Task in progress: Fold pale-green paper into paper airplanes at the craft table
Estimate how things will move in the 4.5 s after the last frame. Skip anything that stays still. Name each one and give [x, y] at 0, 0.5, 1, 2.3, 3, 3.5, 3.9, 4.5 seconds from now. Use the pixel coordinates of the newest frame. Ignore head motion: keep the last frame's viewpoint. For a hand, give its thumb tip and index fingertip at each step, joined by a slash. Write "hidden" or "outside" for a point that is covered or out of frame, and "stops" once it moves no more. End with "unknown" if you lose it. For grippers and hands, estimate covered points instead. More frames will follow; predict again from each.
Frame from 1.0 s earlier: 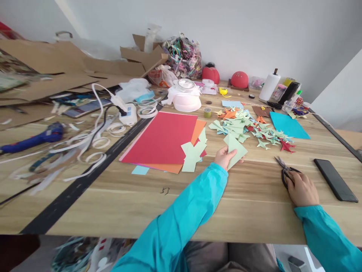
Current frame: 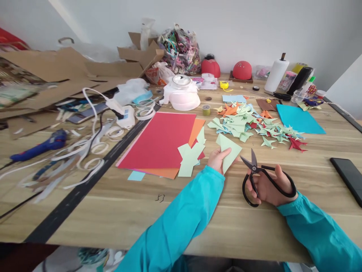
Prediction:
pale-green paper sheet: [230, 151] [230, 151] [236, 155] [240, 162] [240, 162] [238, 162] [238, 162] [241, 164]
left hand: [232, 148]/[232, 148] [233, 149]/[233, 149] [242, 156]/[237, 155] [250, 165]/[251, 161] [250, 165]/[252, 161] [249, 165]/[250, 163] [248, 166]/[250, 162] [249, 166]/[252, 165]
right hand: [275, 165]/[250, 174] [273, 163]/[249, 174] [266, 171]/[252, 176] [268, 164]/[245, 160] [269, 162]/[243, 162] [270, 160]/[242, 164] [269, 159]/[243, 164] [269, 161]/[242, 171]

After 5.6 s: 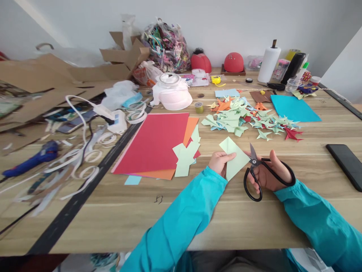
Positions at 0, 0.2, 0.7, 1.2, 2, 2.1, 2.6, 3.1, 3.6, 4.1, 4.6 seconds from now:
black-handled scissors: [256, 162] [256, 163] [257, 165] [257, 165] [257, 163] [258, 162] [258, 164] [265, 162] [261, 165] stops
pale-green paper sheet: [236, 158] [236, 158] [238, 160] [240, 163] [240, 163] [241, 162] [242, 166] [248, 169] [245, 172] stops
left hand: [239, 154]/[238, 156] [239, 154]/[238, 156] [241, 156]/[244, 156] [243, 159]/[246, 157] [239, 153]/[241, 157] [239, 152]/[241, 156] [242, 156]/[245, 157] [245, 160]/[245, 162] [244, 159]/[248, 157] stops
right hand: [269, 148]/[240, 156] [269, 148]/[240, 155] [268, 150]/[239, 158] [268, 150]/[240, 157] [270, 148]/[240, 157] [271, 148]/[240, 155] [269, 149]/[241, 158] [274, 146]/[245, 161] [270, 149]/[243, 159] [270, 148]/[242, 158] [269, 149]/[241, 161]

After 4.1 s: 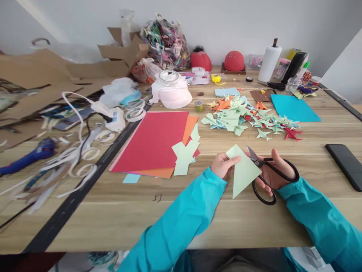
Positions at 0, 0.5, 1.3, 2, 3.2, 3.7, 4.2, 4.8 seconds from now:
black-handled scissors: [260, 164] [260, 164] [259, 164] [258, 165] [257, 164] [269, 152] stops
pale-green paper sheet: [244, 172] [243, 171] [246, 174] [249, 181] [247, 183] [247, 177] [243, 170] [242, 163]
pale-green paper strip: hidden hidden hidden hidden hidden [252, 158] [244, 151] [238, 146]
left hand: [243, 157]/[248, 154] [243, 158]/[248, 156] [246, 161]/[248, 156] [249, 165]/[253, 160] [247, 162]/[247, 167] [245, 158]/[244, 156] [239, 154]/[237, 150] [232, 146]/[231, 146]
right hand: [270, 148]/[242, 157] [269, 149]/[241, 160] [269, 148]/[241, 158] [268, 149]/[241, 160] [271, 146]/[244, 153] [261, 158]/[257, 142] [262, 154]/[268, 148] [267, 153]/[269, 149]

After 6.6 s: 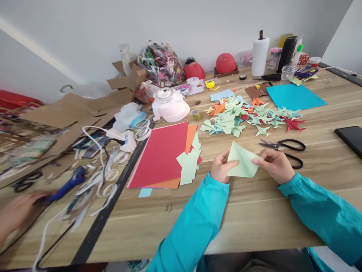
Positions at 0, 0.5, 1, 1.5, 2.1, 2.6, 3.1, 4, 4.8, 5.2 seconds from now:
pale-green paper sheet: [243, 161] [249, 162] [249, 160] [246, 153] [248, 152] [252, 145] [253, 146] [239, 156] stops
left hand: [243, 161]/[240, 152] [240, 153]/[242, 159] [239, 153]/[230, 166] [236, 151]/[232, 164] [238, 152]/[231, 168] [239, 152]/[237, 158] [234, 149]/[236, 161] [230, 149]/[229, 149] stops
right hand: [252, 161]/[263, 165] [261, 147]/[261, 151] [266, 143]/[269, 148] [254, 156]/[259, 161] [260, 149]/[267, 155] [264, 145]/[270, 150] [264, 145]/[269, 149] [259, 150]/[261, 155] [258, 151]/[261, 155] [253, 159]/[256, 160]

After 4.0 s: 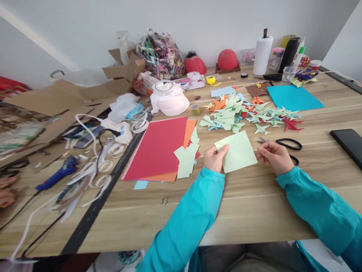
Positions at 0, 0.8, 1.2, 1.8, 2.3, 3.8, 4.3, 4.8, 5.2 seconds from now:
pale-green paper sheet: [238, 152] [239, 151] [237, 151] [235, 149] [237, 149] [244, 151] [248, 153] [247, 154] [246, 148]
left hand: [229, 145]/[228, 145] [230, 146]/[229, 146] [229, 145]/[228, 145] [226, 144]/[224, 143] [228, 144]/[227, 143] [245, 160]/[244, 153] [248, 163]/[247, 154] [250, 166]/[250, 157] [247, 160]/[248, 156]
right hand: [257, 147]/[259, 152] [256, 148]/[259, 152] [252, 155]/[254, 157] [262, 142]/[266, 154] [256, 151]/[255, 145] [251, 166]/[247, 155] [252, 164]/[246, 156] [252, 168]/[249, 157] [251, 160]/[249, 157]

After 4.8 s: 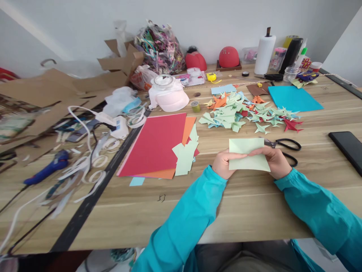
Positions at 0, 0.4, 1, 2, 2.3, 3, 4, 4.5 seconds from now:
pale-green paper sheet: [248, 153] [246, 147] [247, 148] [242, 152] stops
left hand: [250, 165]/[250, 156] [248, 159]/[248, 155] [241, 151]/[239, 150] [242, 170]/[239, 156] [240, 169]/[238, 153] [232, 165]/[237, 156] stops
right hand: [252, 167]/[250, 157] [251, 159]/[249, 156] [253, 151]/[255, 158] [253, 154]/[255, 157] stops

